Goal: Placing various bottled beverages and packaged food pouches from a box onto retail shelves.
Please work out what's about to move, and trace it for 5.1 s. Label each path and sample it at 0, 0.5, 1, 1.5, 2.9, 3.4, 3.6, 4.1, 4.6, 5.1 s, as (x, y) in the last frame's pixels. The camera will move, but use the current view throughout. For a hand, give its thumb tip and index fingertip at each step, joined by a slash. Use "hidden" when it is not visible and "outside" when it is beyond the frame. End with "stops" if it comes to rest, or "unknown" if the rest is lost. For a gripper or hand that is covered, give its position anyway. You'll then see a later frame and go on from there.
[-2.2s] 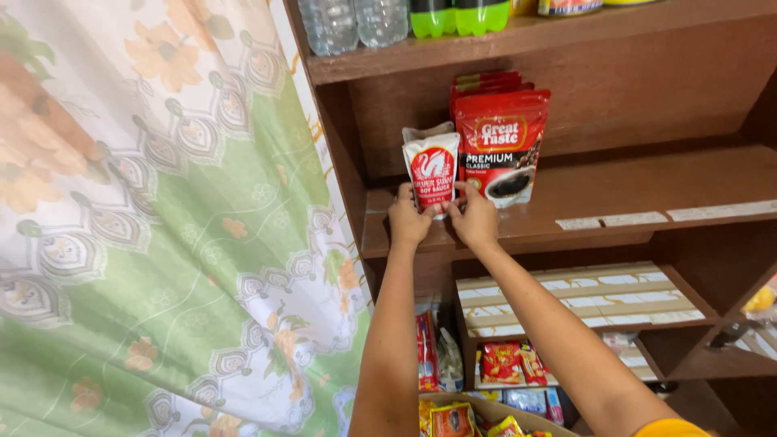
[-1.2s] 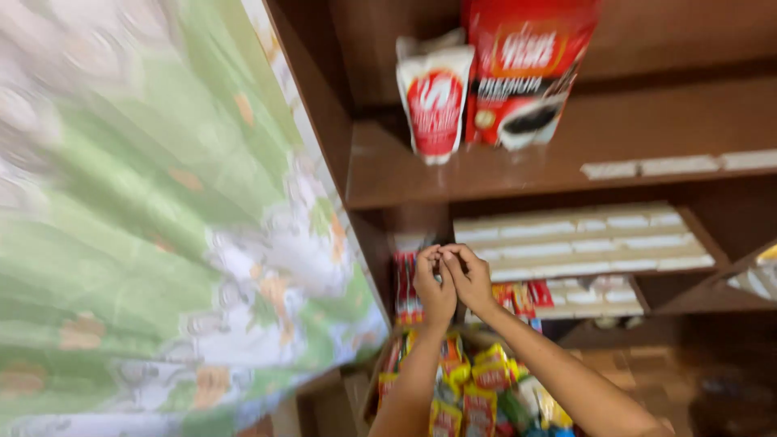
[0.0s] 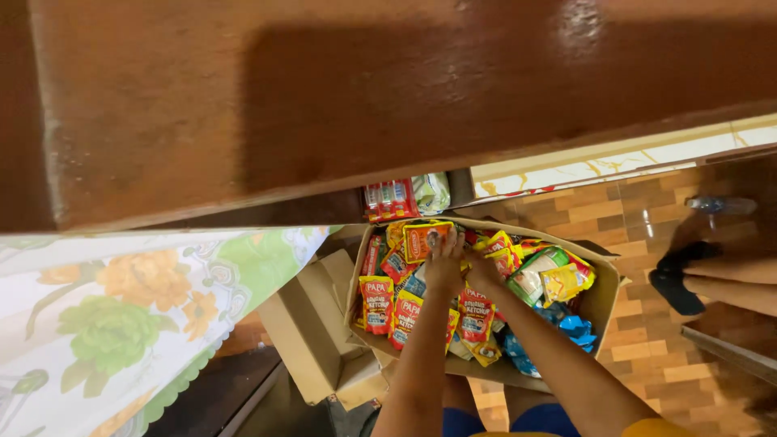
red and yellow Datu Puti pouch: hidden (439, 244) (441, 250) (453, 257) (615, 355) (608, 343) (561, 315) (571, 304) (583, 318) (554, 346)
orange sauce packet with yellow border: (426, 240) (404, 264) stops
left hand: (468, 271)/(461, 231) (455, 300)/(445, 292) (446, 277)/(439, 270) (437, 272)/(456, 273) outside/(657, 418) (635, 421)/(519, 314) (585, 402)/(546, 314) (565, 351)/(555, 325) (580, 389)/(530, 325) (521, 381)/(521, 347)
right hand: (462, 270)/(460, 249) (453, 264)/(457, 255) (453, 264)/(459, 260) (462, 262)/(461, 256) (614, 249)/(583, 255) (629, 339)/(588, 298) (565, 281)/(538, 274) (577, 285)/(550, 273) (606, 334)/(564, 267) (588, 297)/(553, 286)

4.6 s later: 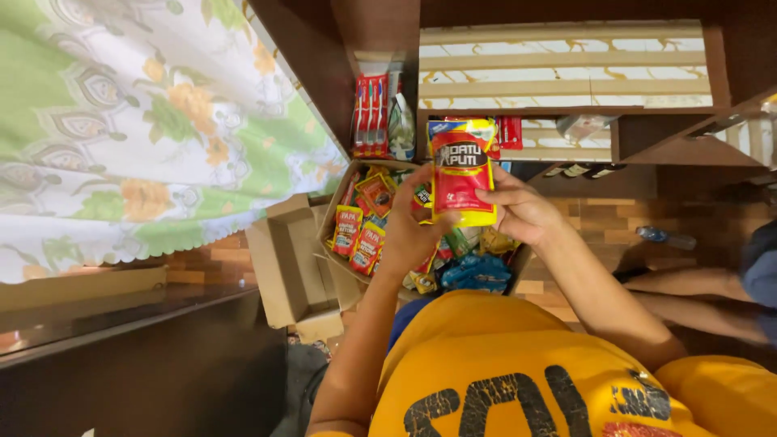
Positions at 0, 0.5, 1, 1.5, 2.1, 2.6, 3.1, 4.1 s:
red and yellow Datu Puti pouch: (463, 171) (442, 184) (453, 202) (444, 188) (455, 185) (446, 179) (445, 63) outside
left hand: (452, 212)/(430, 169) (413, 185)/(423, 184) (427, 204)/(435, 190) (431, 187)/(413, 167) (446, 243)/(460, 197) (433, 219)/(419, 187) (432, 138)/(419, 77) outside
right hand: (480, 195)/(467, 158) (470, 164)/(454, 160) (499, 151)/(494, 148) (461, 182)/(449, 179) (468, 201)/(456, 171) (463, 208)/(461, 162) (462, 122)/(489, 29) outside

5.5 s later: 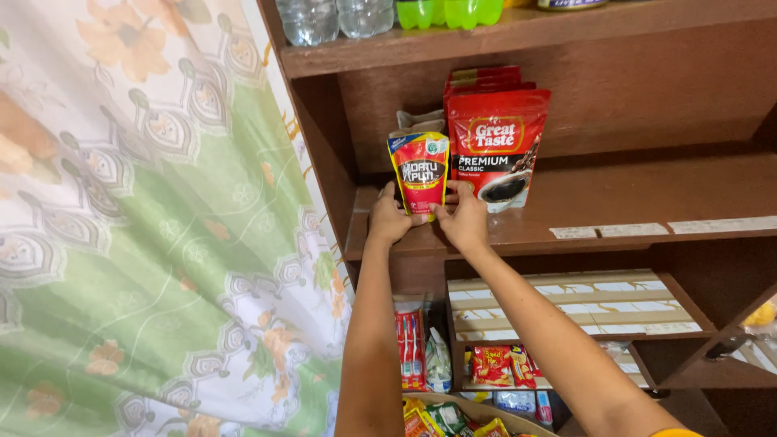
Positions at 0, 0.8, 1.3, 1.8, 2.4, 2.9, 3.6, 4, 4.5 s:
red and yellow Datu Puti pouch: hidden hidden hidden hidden hidden hidden (469, 426) outside outside
left hand: (427, 218)/(405, 184) (425, 216)/(395, 183) (423, 218)/(396, 184) (429, 202)/(383, 163) (429, 401)/(426, 404) outside outside/(453, 425) outside outside
right hand: (433, 203)/(448, 184) (434, 206)/(439, 203) (435, 206)/(438, 202) (437, 193)/(437, 189) (485, 414)/(482, 403) outside outside outside outside

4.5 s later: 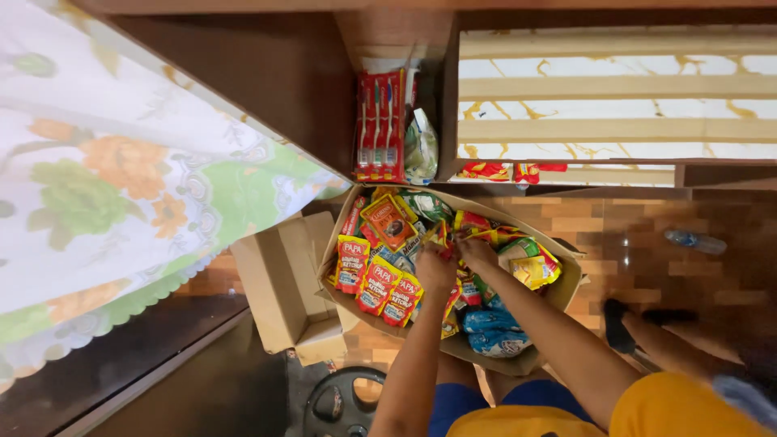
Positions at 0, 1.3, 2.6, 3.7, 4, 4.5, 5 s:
red and yellow Datu Puti pouch: (444, 239) (515, 267) (510, 335) (508, 301) (500, 297) (495, 296) (507, 263)
left hand: (451, 252)/(440, 253) (503, 341)/(494, 273) (463, 354)/(465, 338) (490, 337)/(504, 296) (514, 351)/(512, 316) (485, 346)/(510, 318) (456, 282)/(433, 242)
right hand: (457, 239)/(460, 247) (532, 293)/(531, 207) (556, 270)/(523, 256) (511, 253)/(484, 251) (507, 260)/(478, 260) (511, 262)/(488, 261) (521, 313)/(508, 243)

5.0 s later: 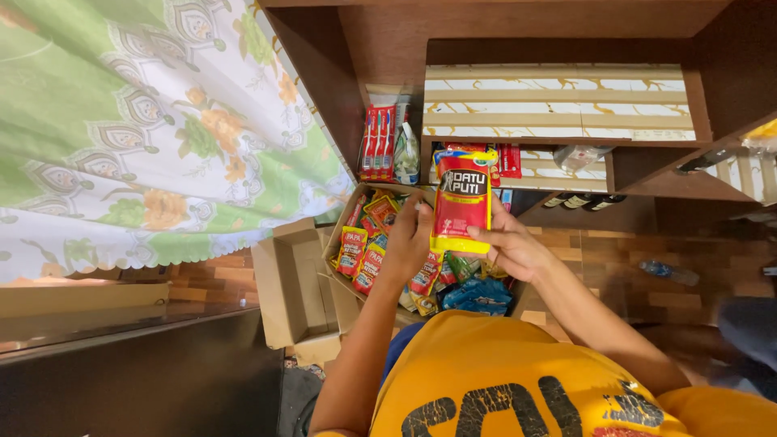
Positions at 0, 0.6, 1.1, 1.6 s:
red and yellow Datu Puti pouch: (463, 200) (448, 214) (435, 84) outside
left hand: (430, 210)/(417, 191) (453, 235)/(447, 212) (444, 139)/(427, 81) (408, 20)/outside
right hand: (472, 230)/(465, 192) (468, 216)/(459, 194) (442, 138)/(459, 58) (420, 17)/outside

